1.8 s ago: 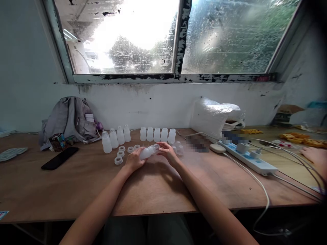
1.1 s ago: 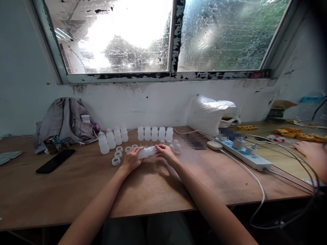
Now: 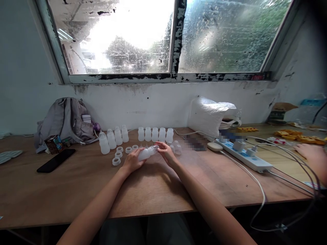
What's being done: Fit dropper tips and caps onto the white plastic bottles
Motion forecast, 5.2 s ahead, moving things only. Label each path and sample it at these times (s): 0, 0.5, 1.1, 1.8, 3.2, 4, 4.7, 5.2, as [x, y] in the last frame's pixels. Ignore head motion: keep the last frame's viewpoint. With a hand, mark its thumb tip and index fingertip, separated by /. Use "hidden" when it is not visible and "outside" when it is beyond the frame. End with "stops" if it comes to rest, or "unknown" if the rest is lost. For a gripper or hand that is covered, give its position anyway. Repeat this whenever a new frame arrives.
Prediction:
white plastic bottle with nipple top: [146, 154] [148, 159] [149, 161] [149, 155] [143, 143] [126, 136] [132, 134] [132, 134]
clear dome cap: [155, 148] [160, 157] [160, 159] [158, 150] [141, 131] [135, 128] [131, 126] [131, 126]
left hand: [145, 160]/[145, 149] [147, 164]/[151, 153] [149, 166]/[152, 155] [148, 161]/[149, 151] [144, 130]/[141, 129] [133, 124]/[131, 124] [125, 155]/[127, 149] [120, 163]/[120, 155]
right hand: [158, 150]/[156, 143] [160, 145]/[157, 149] [158, 145]/[155, 155] [161, 143]/[156, 149] [161, 147]/[159, 147] [157, 149]/[155, 151] [154, 152]/[153, 154] [147, 159]/[145, 153]

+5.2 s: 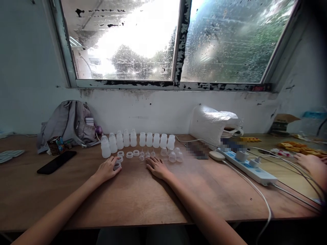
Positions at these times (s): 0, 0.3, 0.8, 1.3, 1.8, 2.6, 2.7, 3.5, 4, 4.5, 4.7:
white screw collar ring: [117, 165] [123, 160] [141, 155] [146, 162] [146, 164] [147, 162] [147, 162] [150, 162] [152, 162] stops
clear silicone nipple tip: [148, 156] [146, 161] [146, 166] [148, 165] [147, 166] [148, 163] [148, 164] [148, 164] [151, 163] stops
left hand: [121, 167]/[121, 159] [126, 162]/[127, 156] [145, 157]/[144, 153] [148, 166]/[150, 160] [149, 169]/[149, 160] [147, 161]/[149, 161] [147, 160]/[149, 161] [147, 157]/[149, 157] [149, 162]/[153, 158] [150, 167]/[153, 158] [150, 167]/[154, 158]
right hand: [148, 165]/[146, 158] [147, 168]/[145, 161] [153, 165]/[148, 166] [155, 163]/[151, 164] [155, 163]/[150, 165] [147, 166]/[146, 158] [146, 166]/[145, 160] [151, 162]/[150, 161] [152, 161]/[153, 160] stops

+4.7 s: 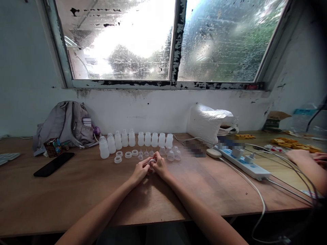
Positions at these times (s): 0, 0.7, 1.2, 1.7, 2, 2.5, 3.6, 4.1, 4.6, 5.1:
white plastic bottle: [141, 139] [141, 139] [141, 139] [141, 139] [141, 139] [142, 132] [141, 158] stops
white screw collar ring: [152, 161] [144, 158] [143, 163] [148, 155] [148, 155] [147, 155] [151, 154] [150, 156] stops
clear silicone nipple tip: [151, 163] [146, 158] [145, 163] [151, 157] [151, 157] [150, 157] [154, 154] stops
left hand: [149, 166]/[153, 157] [142, 160]/[145, 156] [143, 155]/[144, 161] [142, 141]/[142, 141] [143, 136]/[142, 133] [142, 131]/[141, 129] [143, 163]/[141, 154] [140, 164]/[142, 154] stops
right hand: [153, 162]/[153, 159] [151, 161]/[147, 154] [147, 163]/[147, 167] [152, 159]/[152, 161] [153, 159]/[152, 160] [152, 159]/[151, 160] [157, 153]/[156, 153] [156, 155]/[155, 155] [155, 155]/[154, 156] [154, 155]/[154, 158]

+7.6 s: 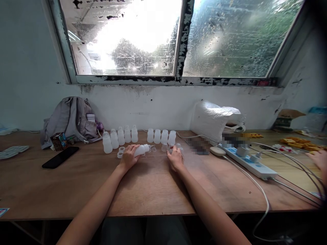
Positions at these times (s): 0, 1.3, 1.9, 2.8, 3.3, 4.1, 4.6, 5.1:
white plastic bottle: [141, 150] [144, 154] [145, 155] [145, 156] [147, 158] [147, 159] [148, 160] [152, 161]
white screw collar ring: [147, 148] [152, 151] [153, 153] [154, 153] [155, 157] [155, 159] [155, 159] [159, 159]
clear silicone nipple tip: [151, 146] [156, 150] [156, 152] [158, 152] [160, 157] hidden hidden hidden
clear dome cap: [172, 151] [157, 149] [157, 151] [158, 151] [160, 157] [158, 159] [157, 159] hidden
left hand: [140, 154]/[141, 145] [144, 159]/[144, 149] unknown
right hand: [168, 151]/[171, 148] [160, 151]/[160, 147] [160, 151]/[162, 147] [161, 151]/[163, 145] [162, 147]/[157, 150] [156, 151]/[152, 154] [157, 153]/[152, 154] [159, 152]/[154, 155]

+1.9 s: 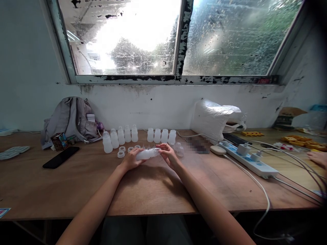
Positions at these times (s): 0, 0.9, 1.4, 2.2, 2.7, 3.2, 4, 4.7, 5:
white plastic bottle: [145, 154] [145, 155] [147, 157] [147, 159] [148, 159] [152, 160] [153, 159] [146, 155] [143, 150]
white screw collar ring: [153, 152] [154, 153] [156, 156] [155, 158] [155, 158] [159, 159] [160, 158] [153, 152] [146, 143]
clear silicone nipple tip: [156, 151] [158, 151] [160, 156] hidden hidden hidden hidden hidden [148, 140]
clear dome cap: [157, 150] [158, 151] [160, 156] [158, 158] [158, 158] hidden hidden [155, 152] [148, 140]
right hand: [160, 151]/[162, 146] [161, 151]/[163, 145] [162, 146]/[157, 150] [156, 151]/[152, 153] [157, 152]/[152, 153] [159, 152]/[154, 154] [162, 151]/[157, 156] [158, 150]/[154, 148] [158, 150]/[158, 148]

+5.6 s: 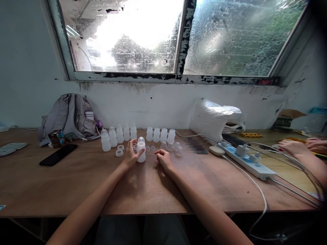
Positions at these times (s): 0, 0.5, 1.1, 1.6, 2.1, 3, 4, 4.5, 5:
white plastic bottle: [141, 152] [140, 139] [140, 134] stops
white screw collar ring: [141, 144] [140, 131] [140, 128] stops
white screw collar ring: [119, 153] [119, 153] hidden hidden [122, 151] [134, 157] [141, 147] [146, 154] [145, 155]
clear silicone nipple tip: [141, 140] hidden hidden hidden [141, 125] stops
clear silicone nipple tip: [143, 149] [143, 149] [143, 149] [143, 149] [143, 149] [143, 149] [145, 158] stops
clear dome cap: [141, 140] [140, 127] hidden hidden [141, 125] stops
left hand: [144, 150]/[137, 140] [144, 129]/[141, 125] [144, 125]/[143, 123] [144, 125]/[143, 122] [128, 148]/[129, 143] [137, 160]/[137, 152] [143, 148]/[141, 145] [149, 158]/[149, 151] [149, 159]/[149, 151]
right hand: [158, 155]/[155, 154] [161, 155]/[156, 155] [158, 157]/[154, 155] [158, 157]/[154, 156] [157, 157]/[152, 158] [144, 152]/[144, 150] [148, 158]/[147, 157] [155, 154]/[151, 150] [148, 154]/[147, 154]

